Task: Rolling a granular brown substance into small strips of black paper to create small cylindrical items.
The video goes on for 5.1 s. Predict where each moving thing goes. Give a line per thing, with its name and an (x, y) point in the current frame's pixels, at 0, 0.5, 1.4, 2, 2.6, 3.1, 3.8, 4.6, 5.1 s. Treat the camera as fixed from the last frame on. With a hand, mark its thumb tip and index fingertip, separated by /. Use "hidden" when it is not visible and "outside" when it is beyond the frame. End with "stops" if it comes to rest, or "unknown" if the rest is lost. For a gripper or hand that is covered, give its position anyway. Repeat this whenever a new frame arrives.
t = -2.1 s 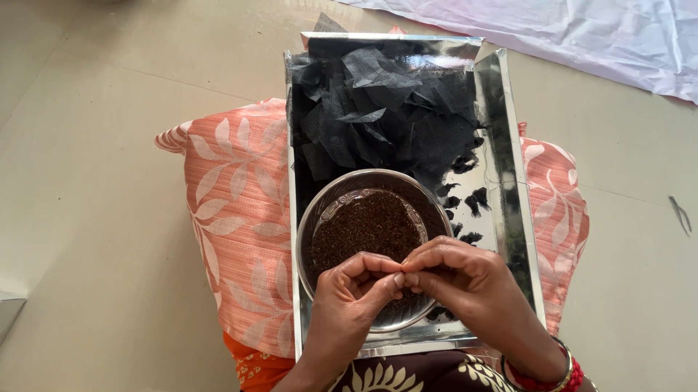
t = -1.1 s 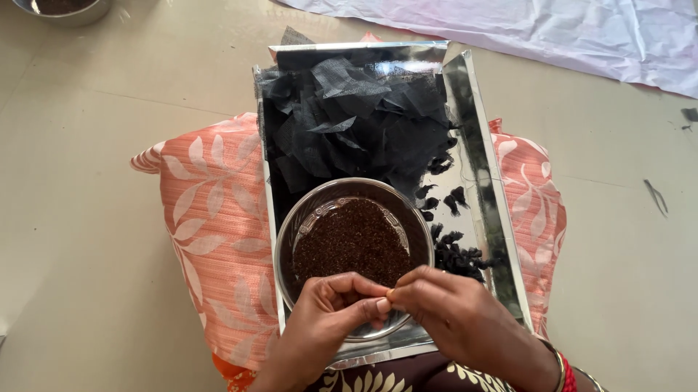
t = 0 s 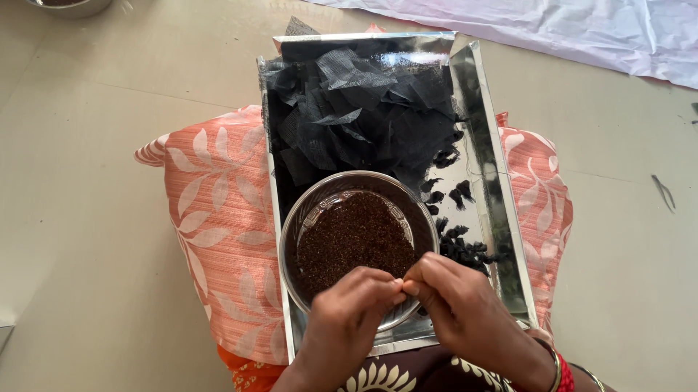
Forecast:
small black paper wrapper: hidden hidden hidden hidden hidden (388, 206) (356, 255) (370, 267) (376, 267)
left hand: (393, 295)/(396, 286) (391, 284)/(394, 284) (397, 302)/(398, 293) (399, 305)/(398, 303) (390, 276)/(396, 261) (365, 251)/(373, 229) (337, 255)/(353, 242) (373, 265)/(379, 241) (374, 268)/(379, 244)
right hand: (409, 286)/(418, 287) (408, 279)/(400, 254) (407, 292)/(409, 292) (412, 301)/(414, 293) (455, 261)/(451, 232) (401, 231)/(402, 215) (392, 280)/(379, 270) (397, 265)/(382, 253) (401, 264)/(385, 251)

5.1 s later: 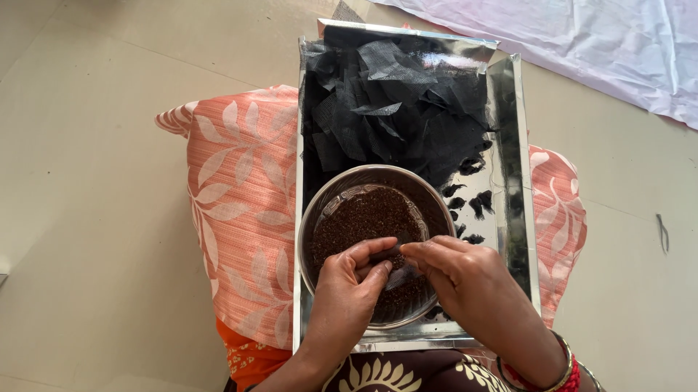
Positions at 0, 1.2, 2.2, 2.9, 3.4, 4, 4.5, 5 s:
small black paper wrapper: (393, 265) (401, 261) (384, 258) (390, 270) (392, 273) (385, 269) (384, 251) (389, 267)
left hand: (390, 265)/(396, 243) (391, 264)/(400, 241) (368, 253)/(379, 237) (378, 257)/(388, 244) (386, 262)/(395, 250) (377, 257)/(386, 246) (368, 250)/(377, 237) (375, 258)/(384, 247)
right hand: (419, 265)/(405, 250) (439, 243)/(433, 227) (411, 262)/(409, 254) (409, 268)/(403, 257) (415, 282)/(406, 270) (408, 277)/(400, 261) (395, 285)/(390, 273) (419, 274)/(415, 262)

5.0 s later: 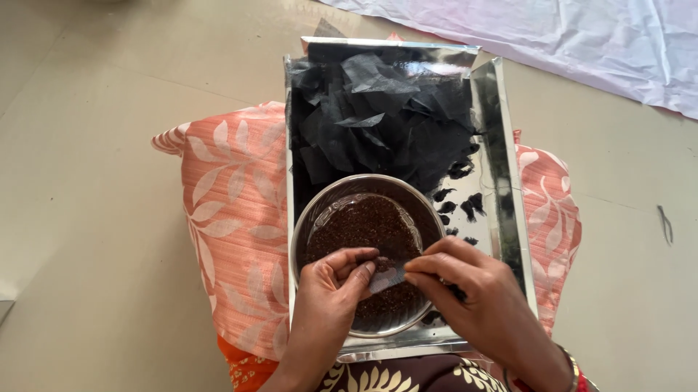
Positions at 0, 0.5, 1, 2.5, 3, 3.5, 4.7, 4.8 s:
small black paper wrapper: (386, 274) (397, 287) (392, 270) (401, 271) (409, 274) (417, 278) (399, 285) (398, 286)
left hand: (372, 266)/(382, 254) (383, 274)/(394, 263) (383, 266)/(384, 245) (395, 279)/(399, 268) (401, 280)/(403, 268) (398, 282)/(403, 277) (393, 279)/(386, 263) (394, 281)/(388, 266)
right hand: (415, 280)/(411, 268) (414, 300)/(408, 276) (421, 283)/(415, 270) (408, 285)/(407, 275) (409, 289)/(404, 255) (416, 292)/(408, 267) (405, 308)/(393, 275) (412, 304)/(397, 275)

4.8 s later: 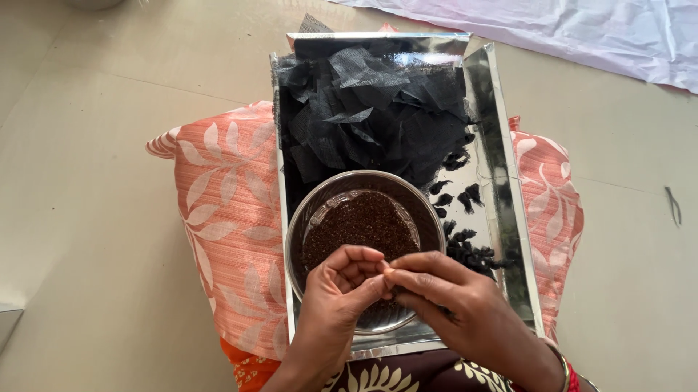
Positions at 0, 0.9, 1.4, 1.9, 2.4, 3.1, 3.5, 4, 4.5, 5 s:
small black paper wrapper: (393, 281) (396, 278) (415, 288) (395, 285) (415, 299) (405, 293) (420, 311) hidden hidden hidden
small black paper wrapper: hidden hidden hidden hidden hidden hidden hidden hidden (426, 151) (386, 237)
left hand: (389, 276)/(383, 261) (385, 275)/(379, 265) (411, 303)/(410, 292) (392, 284)/(379, 265) (412, 312)/(403, 304) (401, 302)/(392, 294) (426, 344)/(414, 333) (386, 276)/(394, 267) (383, 262)/(396, 260) (386, 246)/(389, 225)
right hand: (408, 298)/(391, 270) (399, 294)/(393, 265) (413, 279)/(420, 297) (415, 301)/(396, 272) (427, 289)/(436, 308) (410, 298)/(419, 295) (423, 310)/(432, 326) (439, 207)/(439, 199) (434, 147)/(434, 147) (403, 240)/(406, 241)

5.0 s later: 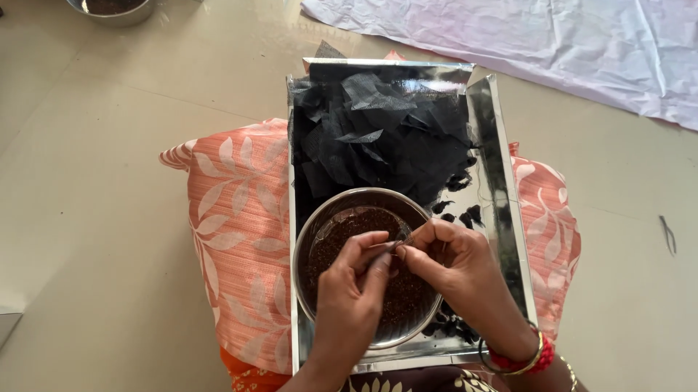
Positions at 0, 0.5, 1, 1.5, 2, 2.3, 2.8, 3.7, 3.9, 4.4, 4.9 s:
small black paper wrapper: (388, 250) (377, 266) (364, 263) (382, 285) (383, 290) (385, 282) (386, 286) (395, 274) (398, 274) (403, 284) (394, 290)
left hand: (389, 259)/(391, 239) (369, 256)/(378, 255) (347, 255)/(357, 244) (378, 272)/(392, 266) (377, 276)/(394, 266) (374, 271)/(392, 262) (379, 277)/(390, 267) (386, 284)/(390, 271) (390, 283)/(390, 269) (402, 299)/(402, 272) (389, 290)/(390, 285)
right hand: (405, 254)/(407, 255) (397, 264)/(390, 266) (394, 298)/(384, 290) (404, 287)/(396, 274) (405, 282)/(396, 270) (410, 301)/(404, 279) (401, 290)/(401, 281) (405, 286)/(403, 261) (401, 287)/(392, 259) (417, 279)/(408, 271) (403, 300)/(399, 280)

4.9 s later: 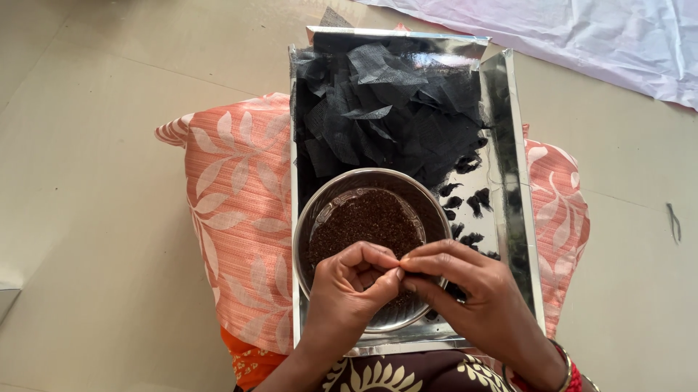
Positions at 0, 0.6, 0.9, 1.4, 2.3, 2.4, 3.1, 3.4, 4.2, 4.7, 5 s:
small black paper wrapper: (402, 273) (410, 276) (409, 282) (408, 273) (404, 279) (402, 281) (403, 280) (409, 280) (425, 274) hidden hidden
left hand: (397, 274)/(398, 268) (408, 288)/(407, 277) (402, 291)/(403, 282) (401, 283)/(401, 279) (400, 278)/(390, 263) (400, 281)/(391, 266) (393, 272)/(381, 264) (404, 286)/(396, 281) (422, 287)/(415, 265) (409, 278)/(409, 257) (393, 271)/(397, 256)
right hand: (412, 284)/(408, 263) (421, 282)/(409, 270) (419, 291)/(417, 275) (421, 271)/(415, 248) (412, 291)/(407, 261) (421, 292)/(407, 270) (404, 298)/(404, 255) (423, 288)/(416, 273) (434, 274)/(429, 285) (460, 294)/(451, 277) (415, 170)/(419, 143)

